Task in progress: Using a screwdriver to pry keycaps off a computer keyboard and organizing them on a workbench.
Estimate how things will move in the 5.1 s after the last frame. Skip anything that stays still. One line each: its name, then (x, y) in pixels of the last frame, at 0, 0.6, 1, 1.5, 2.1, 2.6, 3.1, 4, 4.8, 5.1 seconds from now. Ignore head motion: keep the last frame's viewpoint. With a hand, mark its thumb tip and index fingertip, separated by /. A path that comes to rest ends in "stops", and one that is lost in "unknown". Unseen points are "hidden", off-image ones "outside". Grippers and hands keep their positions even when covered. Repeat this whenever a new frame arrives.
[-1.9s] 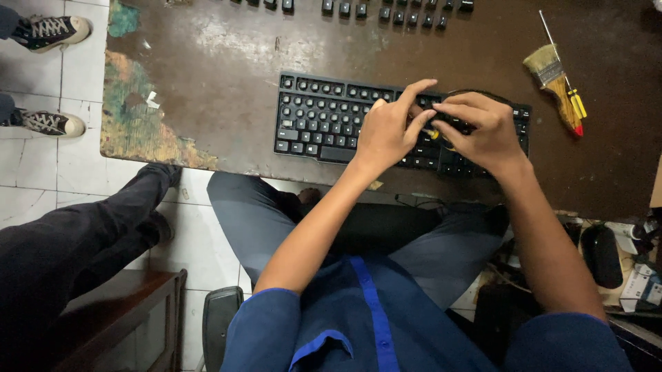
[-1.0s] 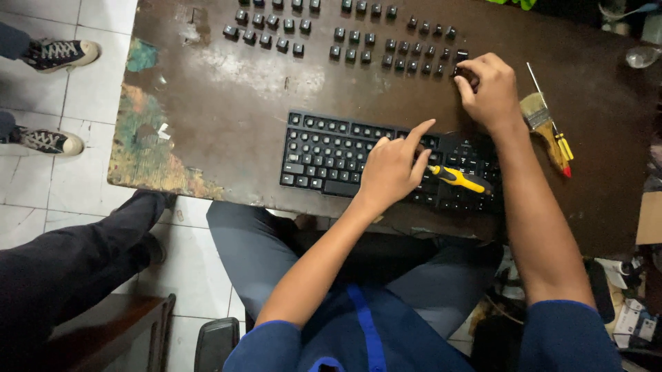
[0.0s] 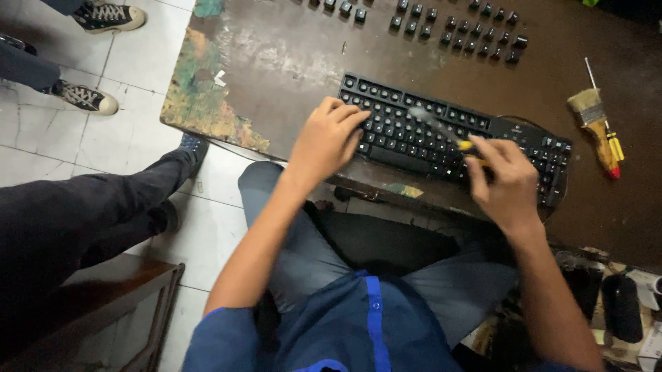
yellow and black flathead screwdriver: (465, 146) (402, 137) (395, 138) (455, 133) (456, 133) (457, 132) (457, 132) (407, 144) (446, 142) (442, 143)
black keycap: hidden hidden (352, 122) (327, 80) (296, 29) (308, 20) (308, 18) stops
black keycap: hidden hidden hidden hidden hidden hidden hidden (361, 126) (319, 64) (321, 52)
left hand: (360, 131)/(368, 111) (349, 127)/(364, 106) (348, 128)/(362, 113) (304, 38)/outside (301, 41)/(298, 1) (315, 24)/outside (315, 23)/outside (370, 133)/(369, 129) (331, 78)/(316, 45) (333, 55)/(328, 44)
right hand: (472, 159)/(474, 137) (404, 147)/(409, 146) (414, 146)/(412, 150) (458, 144)/(460, 126) (458, 144)/(462, 126) (458, 143)/(463, 124) (459, 144)/(463, 124) (408, 146)/(410, 151) (451, 153)/(451, 136) (445, 153)/(447, 135)

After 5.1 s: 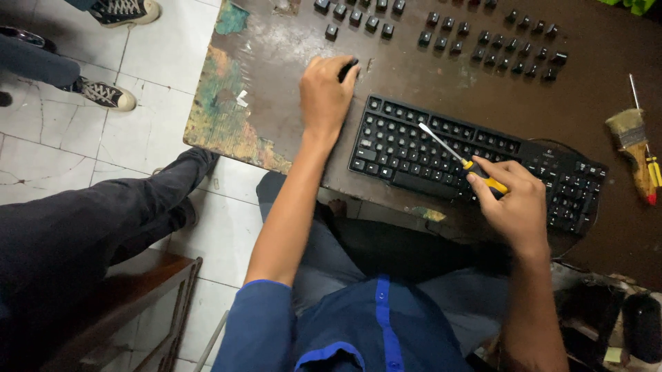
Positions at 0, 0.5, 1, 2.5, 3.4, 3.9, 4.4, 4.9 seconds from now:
yellow and black flathead screwdriver: (470, 166) (470, 169) (473, 169) (446, 180) (462, 172) stops
black keycap: (346, 69) (350, 41) stops
black keycap: hidden hidden hidden (400, 153) (361, 60) (363, 53) (362, 40) (365, 37)
left hand: (358, 69)/(352, 58) (356, 43)/(351, 35) (357, 44)/(349, 33) (404, 157)/(401, 153) (364, 52)/(363, 53) (348, 78)/(358, 51) (358, 71)/(362, 39) (358, 68)/(365, 34)
right hand: (473, 177)/(475, 158) (474, 178)/(477, 160) (474, 179)/(478, 160) (452, 195)/(456, 177) (464, 183)/(469, 162) stops

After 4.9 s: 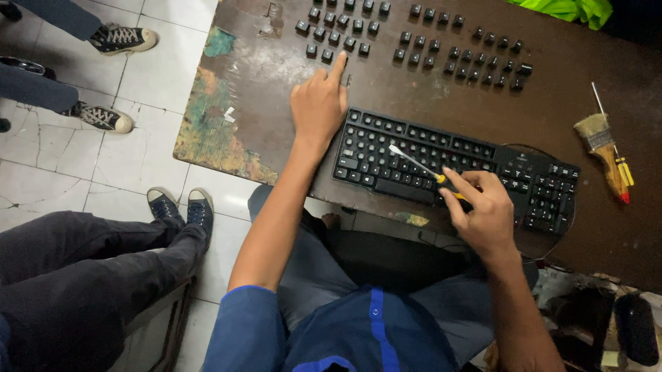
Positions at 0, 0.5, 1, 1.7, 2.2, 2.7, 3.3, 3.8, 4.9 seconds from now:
yellow and black flathead screwdriver: (443, 180) (455, 185) (450, 180) (456, 182) (455, 181) (455, 182) (454, 181) (465, 195) (474, 184)
black keycap: hidden (391, 166) (357, 122) (343, 90) (345, 90) (353, 75) (355, 68) stops
black keycap: hidden hidden hidden hidden hidden hidden hidden (403, 169) (388, 96)
left hand: (338, 85)/(342, 54) (395, 171)/(392, 158) (372, 123)/(370, 118) (342, 103)/(346, 89) (341, 95)/(348, 93) (345, 82)/(353, 81) (341, 77)/(354, 73) (411, 177)/(409, 152) (390, 99)/(389, 96)
right hand: (445, 190)/(446, 171) (463, 201)/(462, 177) (460, 192)/(462, 180) (456, 193)/(456, 175) (454, 192)/(457, 173) (454, 193)/(455, 174) (456, 193)/(458, 172) (470, 210)/(470, 187) (472, 193)/(474, 175)

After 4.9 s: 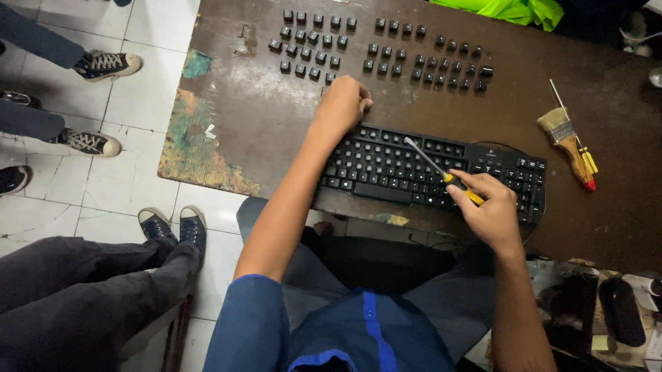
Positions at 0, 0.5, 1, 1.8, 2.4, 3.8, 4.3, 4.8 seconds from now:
yellow and black flathead screwdriver: (450, 179) (447, 179) (447, 179) (446, 178) (449, 184) (438, 197) (461, 172) (462, 174)
black keycap: (365, 101) (364, 103) (363, 91) (361, 82) stops
black keycap: hidden hidden hidden hidden hidden (387, 175) (381, 114) (382, 114)
left hand: (367, 104)/(366, 101) (362, 125)/(365, 105) (362, 115)/(364, 93) (366, 115)/(362, 84) (368, 113)/(368, 76) (389, 180)/(390, 176) (379, 112)/(380, 110) (377, 135)/(383, 117)
right hand: (449, 188)/(450, 171) (447, 188)/(448, 171) (447, 188)/(447, 171) (444, 187)/(446, 169) (451, 194)/(451, 173) (451, 209)/(439, 194) (461, 182)/(465, 165) (460, 182)/(464, 164)

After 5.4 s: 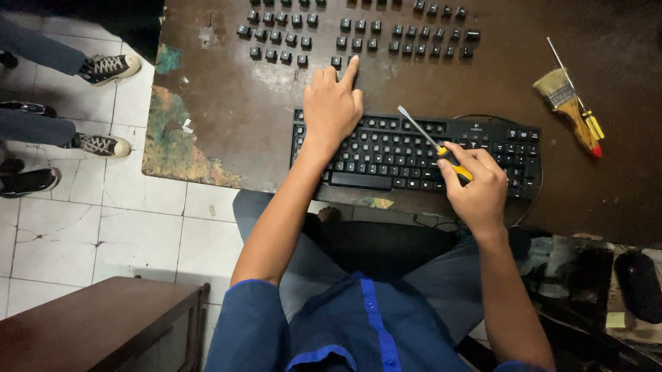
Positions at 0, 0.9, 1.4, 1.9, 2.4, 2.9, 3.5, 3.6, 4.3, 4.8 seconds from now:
yellow and black flathead screwdriver: (444, 152) (444, 152) (443, 151) (443, 152) (443, 152) (443, 152) (445, 181) (441, 176) (423, 170) (421, 174)
left hand: (353, 90)/(353, 57) (355, 91)/(354, 57) (360, 96)/(362, 61) (361, 97)/(365, 59) (354, 96)/(355, 64) (351, 97)/(353, 61) (375, 147)/(378, 134) (377, 163)/(379, 149) (379, 165)/(378, 153) (376, 163)/(372, 154)
right hand: (444, 162)/(447, 142) (444, 161)/(447, 142) (444, 163)/(448, 141) (442, 161)/(447, 142) (441, 161)/(447, 142) (441, 160)/(447, 142) (454, 194)/(451, 177) (449, 189)/(449, 175) (436, 178)/(438, 176) (432, 182)/(433, 178)

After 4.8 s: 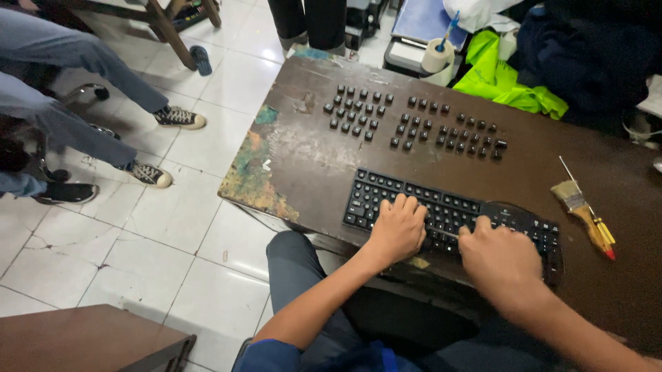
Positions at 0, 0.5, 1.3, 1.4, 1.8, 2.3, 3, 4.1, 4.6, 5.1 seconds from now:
yellow and black flathead screwdriver: (463, 239) (474, 248) (491, 215) (491, 215) (491, 214) (487, 215) (455, 221) (460, 226) stops
black keycap: hidden hidden hidden hidden hidden (418, 220) (419, 188) (436, 178) (421, 154) (422, 151)
left hand: (419, 226)/(417, 217) (411, 219)/(413, 220) (425, 224)/(419, 219) (426, 223)/(418, 219) (423, 223)/(417, 224) (417, 227)/(417, 219) (418, 183)/(419, 177) (435, 183)/(430, 179) (425, 200)/(423, 197) (423, 187)/(423, 184)
right hand: (474, 246)/(474, 245) (480, 261)/(479, 243) (494, 224)/(501, 208) (494, 223)/(501, 207) (494, 223)/(500, 207) (490, 221)/(498, 207) (456, 217)/(455, 198) (434, 185)/(438, 175) (421, 159)/(420, 149) (423, 159)/(421, 146)

